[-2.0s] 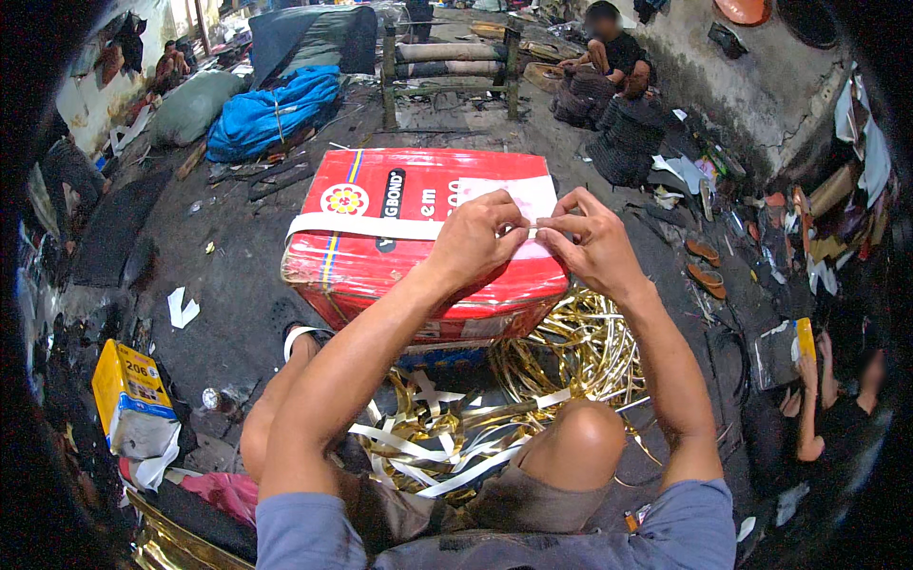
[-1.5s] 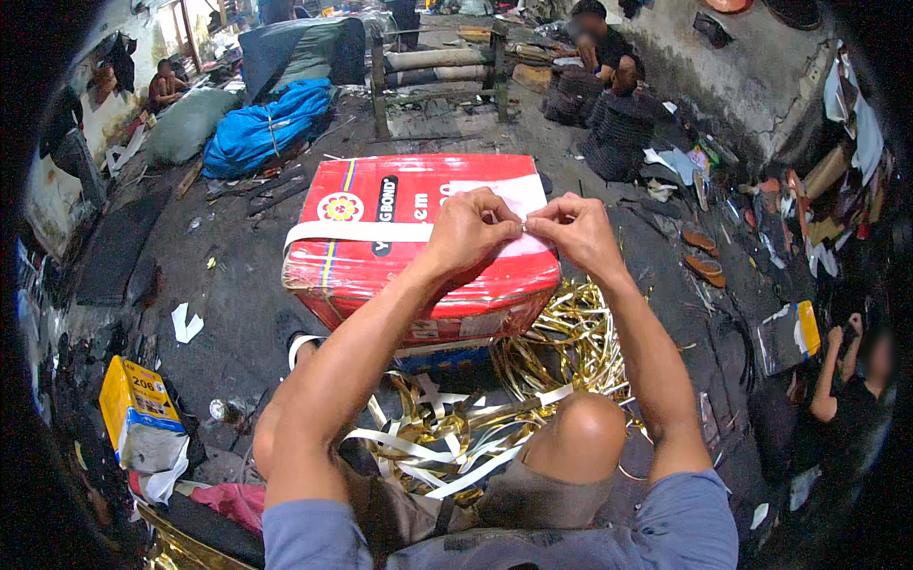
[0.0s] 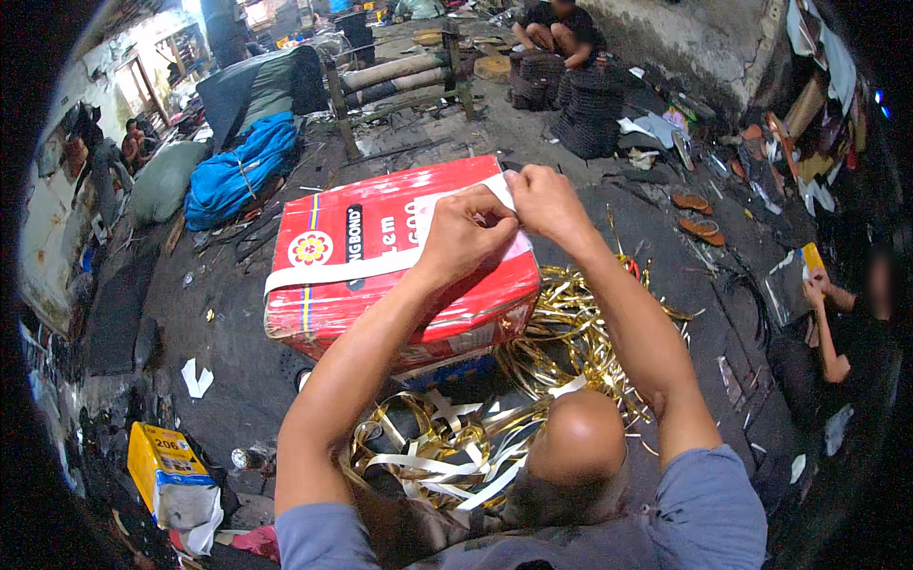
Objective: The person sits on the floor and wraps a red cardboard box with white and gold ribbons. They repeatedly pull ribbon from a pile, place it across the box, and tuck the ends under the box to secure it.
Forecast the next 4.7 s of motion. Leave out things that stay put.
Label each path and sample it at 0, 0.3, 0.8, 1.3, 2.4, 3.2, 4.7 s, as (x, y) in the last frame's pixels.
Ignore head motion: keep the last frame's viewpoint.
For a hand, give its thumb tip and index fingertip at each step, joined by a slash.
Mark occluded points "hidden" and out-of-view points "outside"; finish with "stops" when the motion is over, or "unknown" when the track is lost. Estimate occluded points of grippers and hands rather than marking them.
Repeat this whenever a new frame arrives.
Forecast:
white and gold ribbon strip: (349, 271) (352, 276) (507, 261) (507, 286) (547, 324) hidden hidden
white and gold ribbon strip: hidden hidden hidden hidden hidden (474, 409) (329, 281)
left hand: (505, 221)/(505, 222) (503, 225)/(502, 224) (504, 226)/(505, 223) (503, 229)/(505, 226) (531, 256)/(522, 203) (468, 436)/(469, 430) (492, 234)/(487, 224)
right hand: (504, 173)/(519, 196) (509, 200)/(512, 217) (511, 295)/(511, 301) (523, 338)/(529, 340) (570, 338)/(578, 333) (668, 324)/(670, 322) (499, 229)/(502, 216)

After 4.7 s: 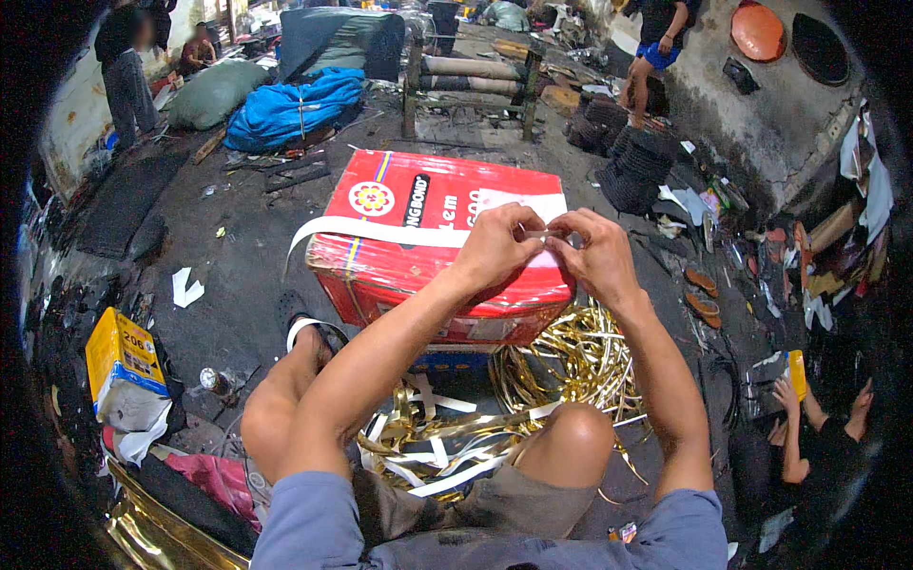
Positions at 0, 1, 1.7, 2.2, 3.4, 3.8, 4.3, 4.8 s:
white and gold ribbon strip: (378, 232) (396, 229) (392, 238) (395, 238) (524, 295) (541, 292) (551, 353) (612, 376)
left hand: (542, 242)/(539, 233) (528, 239)/(525, 235) (551, 239)/(545, 240) (559, 237)/(556, 236) (547, 243)/(557, 237) (551, 244)/(561, 238) (574, 261)/(582, 228) (476, 408)/(468, 397)
right hand: (550, 240)/(555, 230) (543, 238)/(548, 233) (563, 230)/(568, 247) (564, 196)/(567, 221) (516, 354)/(519, 356) (539, 356)/(542, 359) (555, 360)/(559, 360) (621, 376)/(618, 378)

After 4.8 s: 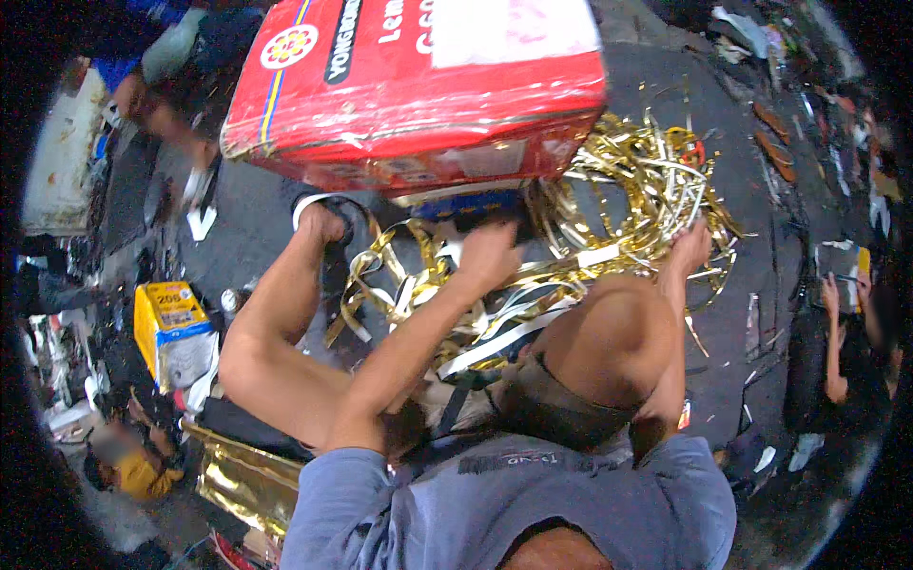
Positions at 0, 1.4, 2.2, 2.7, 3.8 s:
white and gold ribbon strip: hidden (299, 68) (319, 69) (325, 57) (332, 68)
left hand: (508, 258)/(499, 246) (189, 139)/(193, 142) (525, 47)/(524, 39) (524, 24)/(518, 27) (565, 20)/(562, 23)
right hand: (681, 215)/(678, 217) (544, 25)/(540, 17) (554, 50)/(549, 35) (552, 33)/(558, 32) (588, 23)/(596, 43)

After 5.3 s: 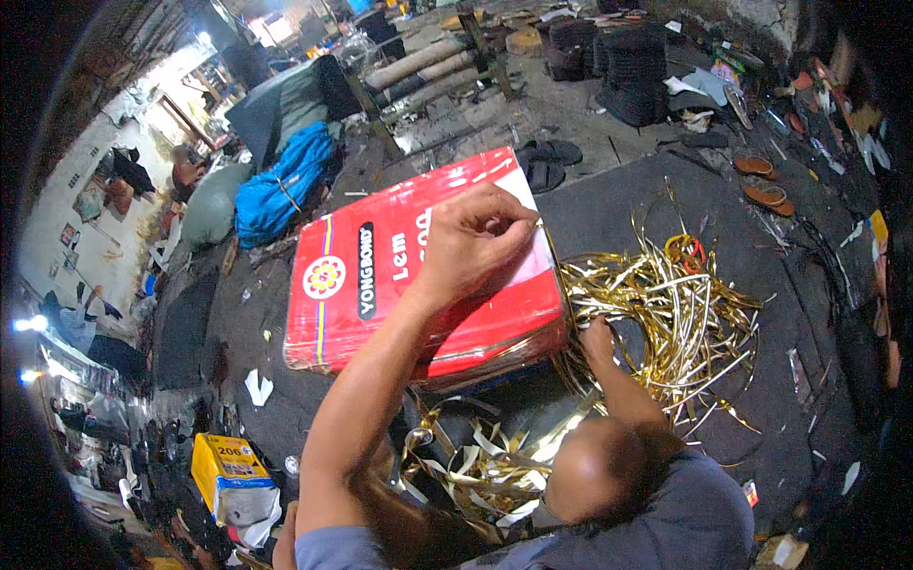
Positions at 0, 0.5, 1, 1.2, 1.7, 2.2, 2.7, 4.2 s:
white and gold ribbon strip: (561, 278) (560, 268) (625, 313) (666, 311) hidden hidden hidden hidden
white and gold ribbon strip: hidden hidden hidden hidden (558, 420) (448, 472) (419, 423) (332, 294)
left hand: (525, 223)/(527, 222) (511, 238)/(524, 221) (559, 260)/(557, 228) (608, 377)/(595, 367) (545, 443)/(536, 435) (368, 469)/(373, 454) (346, 385)/(352, 386) (420, 241)/(414, 196)
right hand: (586, 327)/(590, 328) (605, 329)/(613, 319) (630, 329)/(638, 319) (655, 313)/(653, 318) (706, 345)/(700, 345) (489, 514)/(477, 488) (483, 467)/(492, 431) (517, 238)/(520, 222)

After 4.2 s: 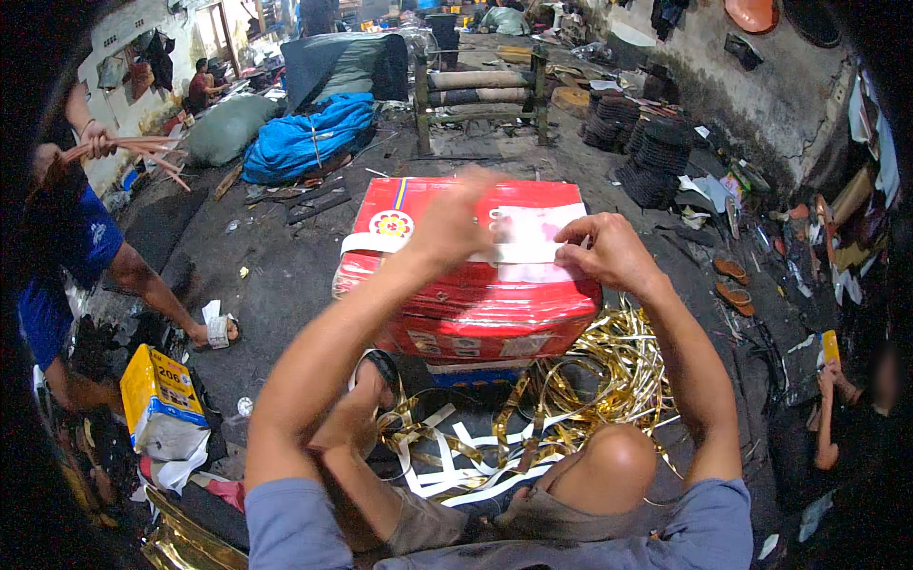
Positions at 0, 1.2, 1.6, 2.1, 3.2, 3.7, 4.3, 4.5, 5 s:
white and gold ribbon strip: (385, 244) (407, 236) (413, 237) (420, 239) (421, 251) (566, 297) (646, 316) (673, 353) (599, 366)
left hand: (490, 229)/(498, 192) (564, 252)/(562, 246) (558, 248)/(553, 245) (575, 247)/(570, 247) (579, 247)/(576, 246) (572, 244)/(570, 243) (655, 297)/(648, 244) (642, 362)/(628, 371) (471, 395)/(468, 402)
right hand: (566, 254)/(568, 244) (584, 257)/(587, 248) (574, 248)/(585, 241) (583, 234)/(587, 258) (577, 241)/(571, 247) (549, 356)/(551, 362) (650, 326)/(651, 324) (734, 280)/(726, 283) (735, 303)/(735, 311)

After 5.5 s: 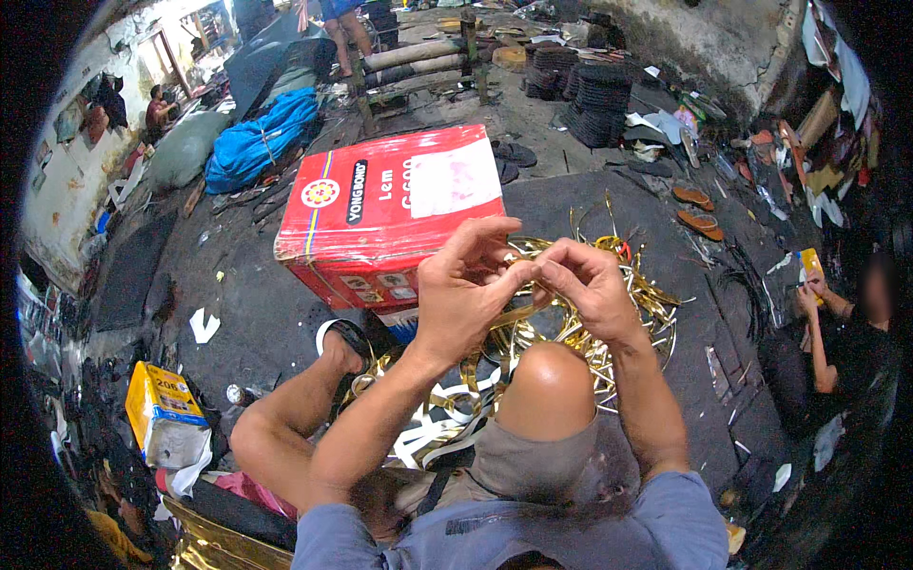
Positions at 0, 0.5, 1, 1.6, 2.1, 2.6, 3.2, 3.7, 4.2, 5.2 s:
white and gold ribbon strip: (525, 292) (508, 354) (521, 273) (576, 281) hidden hidden hidden hidden hidden hidden
white and gold ribbon strip: hidden hidden hidden (521, 367) (456, 329) (550, 319) (457, 301) (356, 213) (336, 211) (340, 209)
left hand: (529, 266)/(516, 230) (518, 270)/(497, 222) (475, 291)/(477, 270) (520, 360)/(514, 365) (386, 282)/(394, 299) (413, 431)/(432, 386) (514, 253)/(509, 261) (285, 204)/(280, 183) (469, 191)/(467, 183) (469, 185)/(467, 185)
right hand: (541, 268)/(529, 275) (541, 267)/(531, 287) (570, 259)/(574, 256) (525, 366)/(516, 342) (518, 360)/(510, 359) (623, 287)/(626, 276) (520, 244)/(515, 231) (485, 182)/(489, 172) (485, 189)/(489, 176) (490, 181)/(497, 174)

